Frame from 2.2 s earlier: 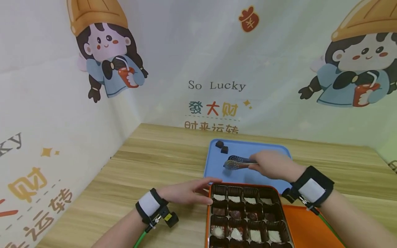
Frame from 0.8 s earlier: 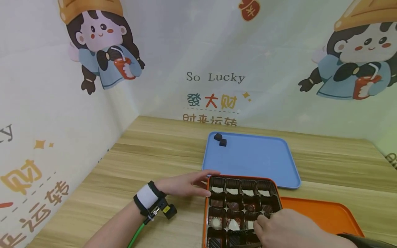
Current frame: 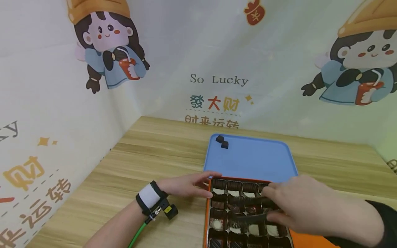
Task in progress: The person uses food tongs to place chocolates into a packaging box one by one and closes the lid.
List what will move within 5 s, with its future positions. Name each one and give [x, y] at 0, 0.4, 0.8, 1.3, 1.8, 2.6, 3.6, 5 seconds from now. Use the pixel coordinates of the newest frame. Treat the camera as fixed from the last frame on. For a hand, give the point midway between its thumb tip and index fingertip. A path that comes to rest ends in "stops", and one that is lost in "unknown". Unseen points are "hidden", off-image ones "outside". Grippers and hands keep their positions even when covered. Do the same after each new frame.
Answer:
grey perforated food tongs: [261, 210] [252, 148] [243, 141] [240, 144] [257, 147] [293, 238] [270, 243] [235, 140]
dark square chocolate: [225, 145] [225, 145] [225, 145] [225, 145] [239, 146] [263, 238] [257, 246] hidden
right hand: [257, 205] [246, 148] [238, 141] [236, 142] [252, 148] [290, 233] [271, 235] [230, 141]

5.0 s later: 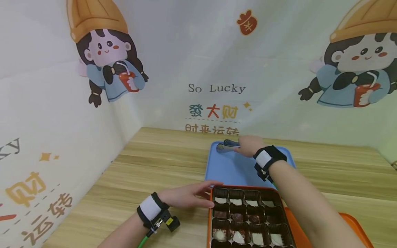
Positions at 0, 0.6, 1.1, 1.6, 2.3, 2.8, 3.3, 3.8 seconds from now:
grey perforated food tongs: [235, 146] [236, 148] [270, 167] [305, 213] outside outside outside [305, 203]
dark square chocolate: [221, 146] [223, 146] [246, 162] [272, 210] outside outside stops
right hand: [230, 148] [232, 148] [263, 169] [302, 213] [311, 247] [293, 247] [298, 241] [297, 202]

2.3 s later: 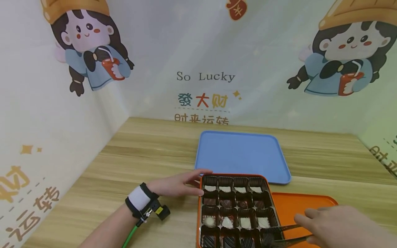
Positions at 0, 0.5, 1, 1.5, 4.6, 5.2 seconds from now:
grey perforated food tongs: [292, 234] [282, 237] [282, 234] [289, 191] [284, 170] [284, 170]
right hand: [293, 231] [277, 231] [282, 225] [282, 189] unknown

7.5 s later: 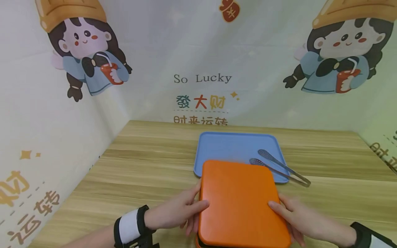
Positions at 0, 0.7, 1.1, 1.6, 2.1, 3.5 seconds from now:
left hand: [205, 182] [201, 189] [202, 191] [201, 194] [204, 168] unknown
right hand: [258, 198] [256, 197] [257, 197] [257, 200] [256, 172] unknown

